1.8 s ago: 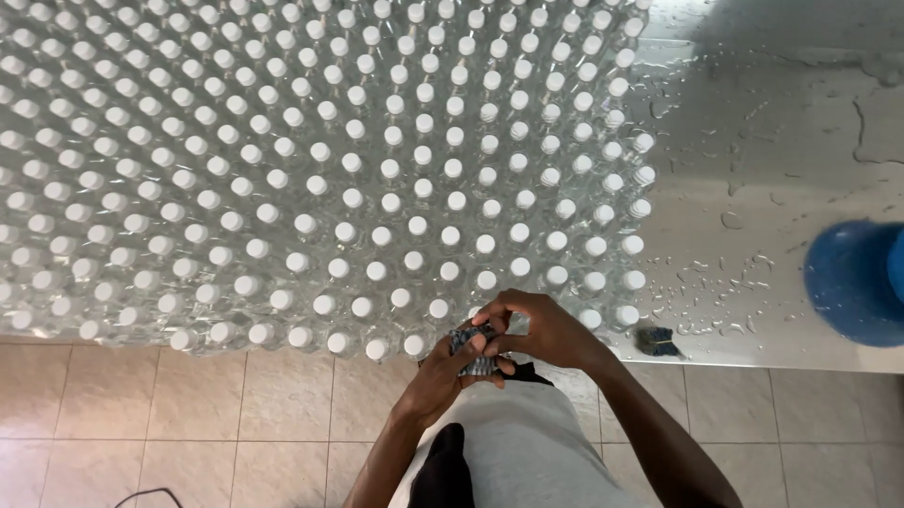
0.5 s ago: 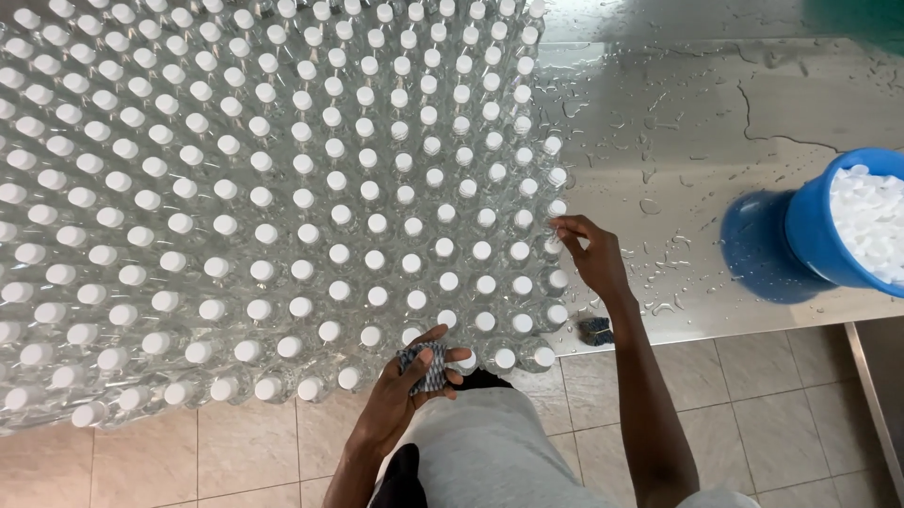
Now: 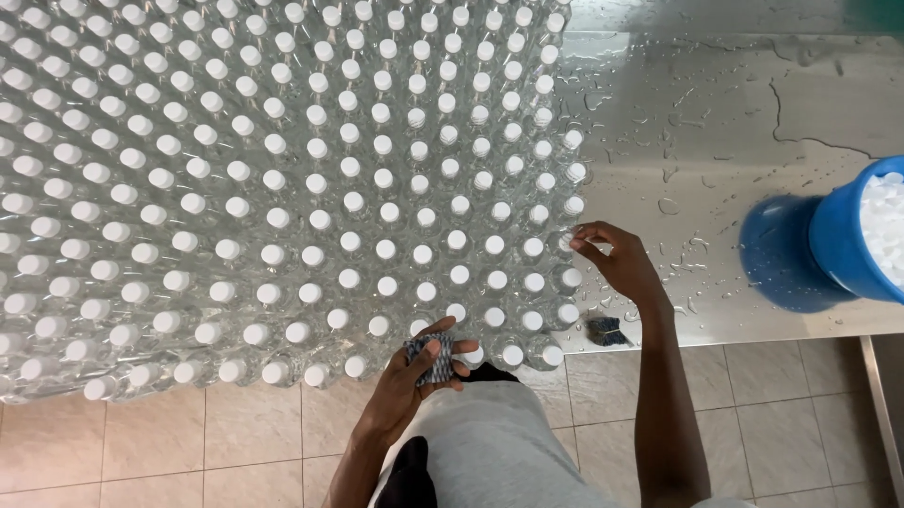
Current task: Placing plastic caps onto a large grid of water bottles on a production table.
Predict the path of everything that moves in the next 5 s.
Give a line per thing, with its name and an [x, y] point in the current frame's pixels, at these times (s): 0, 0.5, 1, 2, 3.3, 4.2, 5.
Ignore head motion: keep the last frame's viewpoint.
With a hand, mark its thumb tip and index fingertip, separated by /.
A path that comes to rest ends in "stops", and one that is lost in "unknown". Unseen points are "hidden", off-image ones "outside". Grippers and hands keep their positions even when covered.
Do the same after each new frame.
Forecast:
clear plastic cap seal: hidden hidden hidden [517, 247] [530, 245] [533, 249] [485, 247]
right hand: [574, 242]/[574, 240] [564, 255]/[575, 223] [575, 253]/[572, 228] [523, 252]/[524, 238] [532, 237]/[536, 243] [536, 260]/[538, 249] [459, 368]/[448, 324]

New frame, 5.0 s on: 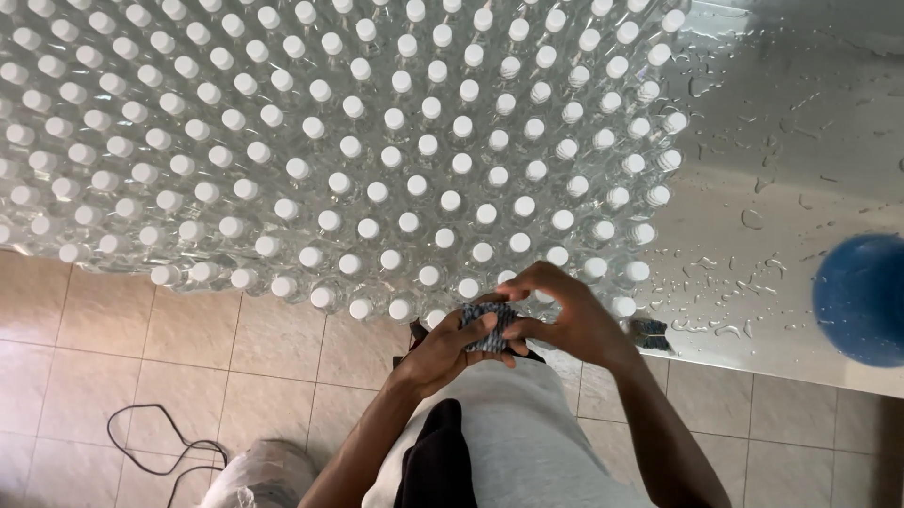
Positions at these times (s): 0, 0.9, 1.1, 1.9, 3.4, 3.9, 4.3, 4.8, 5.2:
stack of printed plastic cap seals: [487, 326] [464, 328] [460, 328] [487, 329] [442, 363] [442, 362] [439, 371] [452, 391] [437, 368]
clear plastic cap seal: hidden [560, 205] [557, 215] [565, 208] [559, 223] [561, 221] [559, 229] [507, 269] hidden
left hand: [492, 313]/[517, 302] [470, 317]/[493, 293] [466, 317]/[489, 293] [494, 316]/[513, 293] [447, 353]/[472, 325] [448, 351]/[473, 323] [439, 362]/[468, 328] [462, 382]/[492, 359] [439, 363]/[466, 326]
right hand: [508, 336]/[506, 291] [563, 208]/[558, 197] [567, 214]/[558, 208] [570, 210]/[563, 197] [563, 219]/[566, 217] [558, 229]/[562, 205] [556, 238]/[563, 209] [470, 373]/[465, 345] [519, 258]/[521, 234]

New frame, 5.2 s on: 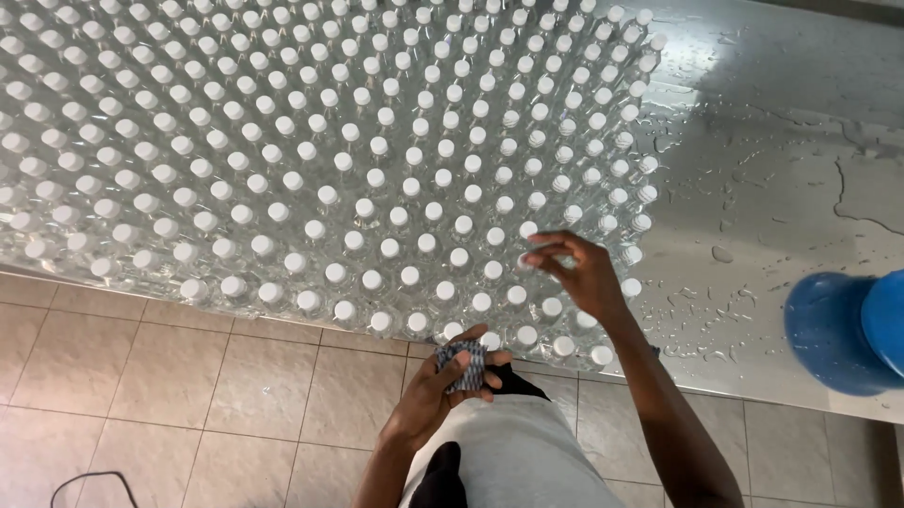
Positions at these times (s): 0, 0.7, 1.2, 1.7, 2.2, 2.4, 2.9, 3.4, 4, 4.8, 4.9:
stack of printed plastic cap seals: [460, 365] [486, 342] [506, 325] [486, 327] [394, 333] [381, 332] [386, 307] [412, 300] [423, 293] [378, 310] [375, 315]
clear plastic cap seal: [524, 253] [529, 229] [531, 231] [500, 227] hidden hidden hidden hidden hidden hidden hidden
clear plastic cap seal: hidden hidden hidden hidden [448, 285] [486, 227] [494, 233] [495, 238] hidden hidden hidden
clear plastic cap seal: hidden hidden hidden hidden hidden hidden hidden hidden hidden [480, 98] [480, 80]
left hand: [465, 355]/[484, 330] [488, 324]/[499, 307] [509, 308]/[519, 293] [496, 311]/[516, 306] [400, 315]/[426, 302] [385, 314]/[417, 302] [389, 289]/[419, 279] [417, 281]/[443, 276] [429, 276]/[452, 275] [375, 288]/[399, 274] [369, 297]/[392, 281]
right hand: [530, 265]/[529, 246] [537, 238]/[536, 239] [533, 247]/[536, 234] [500, 324]/[492, 302] [453, 297]/[455, 277] [492, 234]/[493, 220] [498, 240]/[498, 231] [494, 249]/[502, 244] [431, 293]/[424, 267] [481, 105]/[485, 86] [481, 86]/[479, 71]

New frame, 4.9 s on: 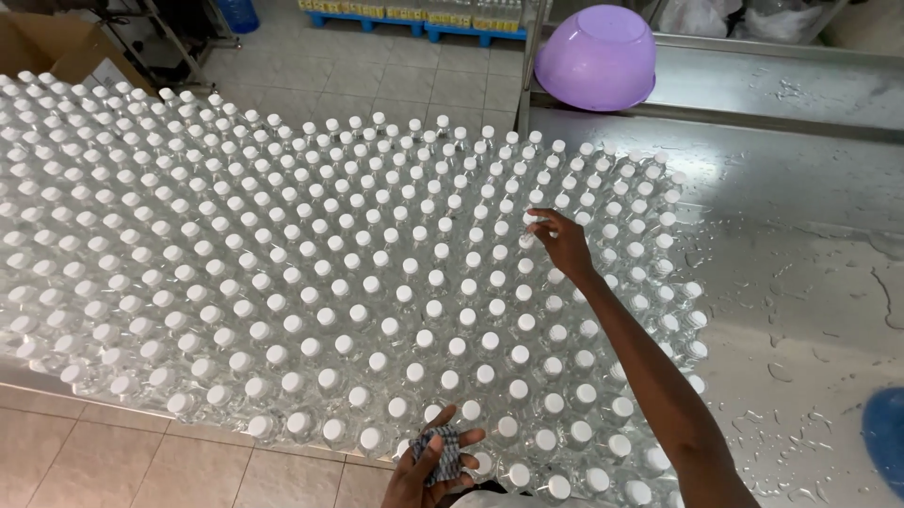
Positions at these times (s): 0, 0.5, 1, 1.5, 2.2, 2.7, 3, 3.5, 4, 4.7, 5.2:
stack of printed plastic cap seals: [438, 453] [436, 461] [440, 460] [464, 429] [447, 454] [398, 480] [407, 473] stops
clear plastic cap seal: [528, 220] [524, 241] [527, 240] hidden hidden hidden hidden hidden hidden hidden hidden
clear plastic cap seal: hidden hidden hidden hidden [488, 296] [489, 210] [494, 211] [493, 210] [501, 211] stops
left hand: [433, 435]/[452, 413] [433, 442]/[453, 419] [440, 439]/[458, 416] [463, 411]/[473, 383] [445, 435]/[462, 411] [389, 465]/[404, 433] [400, 454]/[415, 425] stops
right hand: [531, 226]/[527, 213] [520, 246]/[526, 246] [524, 251]/[529, 237] [488, 421]/[473, 387] [491, 300]/[490, 297] [492, 214]/[488, 208] [498, 212]/[493, 208] [501, 211]/[490, 204] [508, 213]/[500, 213] [497, 212]/[498, 211] [504, 206]/[517, 219]

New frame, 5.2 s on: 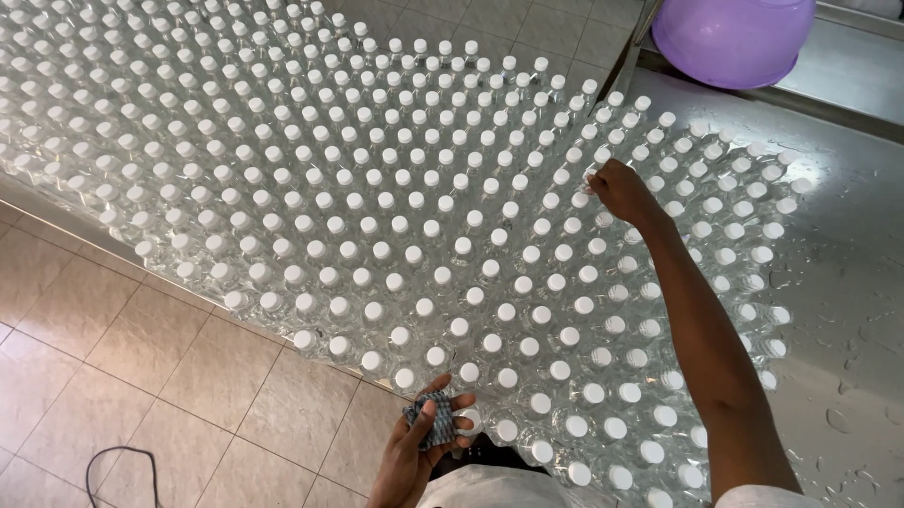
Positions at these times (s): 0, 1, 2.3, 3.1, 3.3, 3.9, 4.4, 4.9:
stack of printed plastic cap seals: [431, 419] [437, 417] [487, 417] [415, 426] stops
clear plastic cap seal: [589, 181] [578, 197] hidden hidden hidden hidden hidden hidden
clear plastic cap seal: hidden hidden [505, 370] [542, 178] [544, 182] [554, 180] stops
left hand: [428, 402]/[448, 379] [435, 399]/[455, 376] [495, 399]/[521, 404] [406, 410]/[430, 383] [414, 406]/[436, 381] stops
right hand: [589, 175]/[599, 192] [576, 206]/[570, 196] [513, 385]/[502, 357] [547, 176]/[538, 175] [551, 181]/[542, 179] [551, 184]/[555, 181] [549, 185]/[554, 181] [544, 177]/[558, 187]

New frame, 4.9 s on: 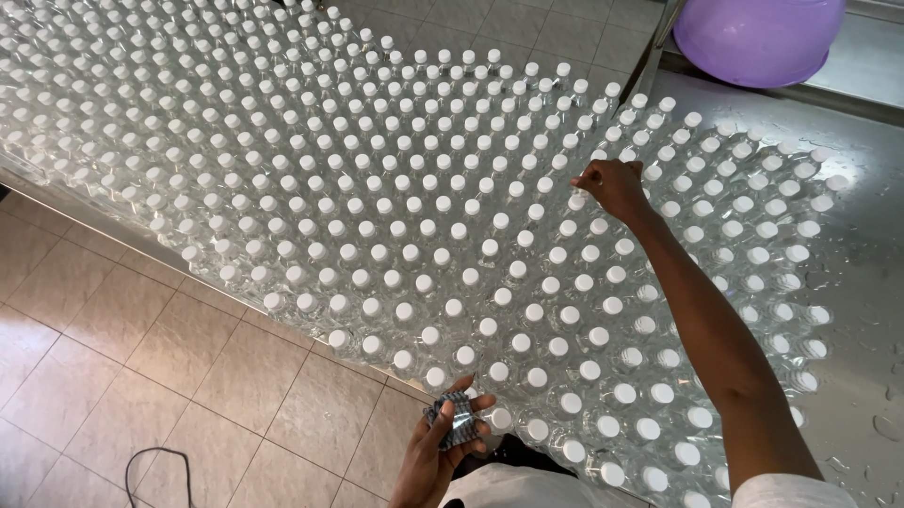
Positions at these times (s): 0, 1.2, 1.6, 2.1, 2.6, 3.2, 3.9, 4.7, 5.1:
stack of printed plastic cap seals: [452, 421] [449, 414] [492, 393] [542, 411] [491, 410] [472, 415] stops
clear plastic cap seal: hidden hidden hidden hidden [606, 222] [570, 211] [573, 208] [574, 215] [573, 224]
left hand: [447, 402]/[470, 381] [446, 397]/[468, 375] [491, 377]/[518, 362] [551, 402]/[575, 414] [494, 394]/[517, 377] [471, 399]/[493, 378] stops
right hand: [570, 179]/[585, 188] [569, 207]/[568, 187] [542, 344]/[533, 316] [557, 396]/[552, 374] [610, 226]/[604, 212] [573, 210]/[568, 202] [585, 220]/[568, 197] [576, 215]/[576, 217] [570, 231]/[565, 213]

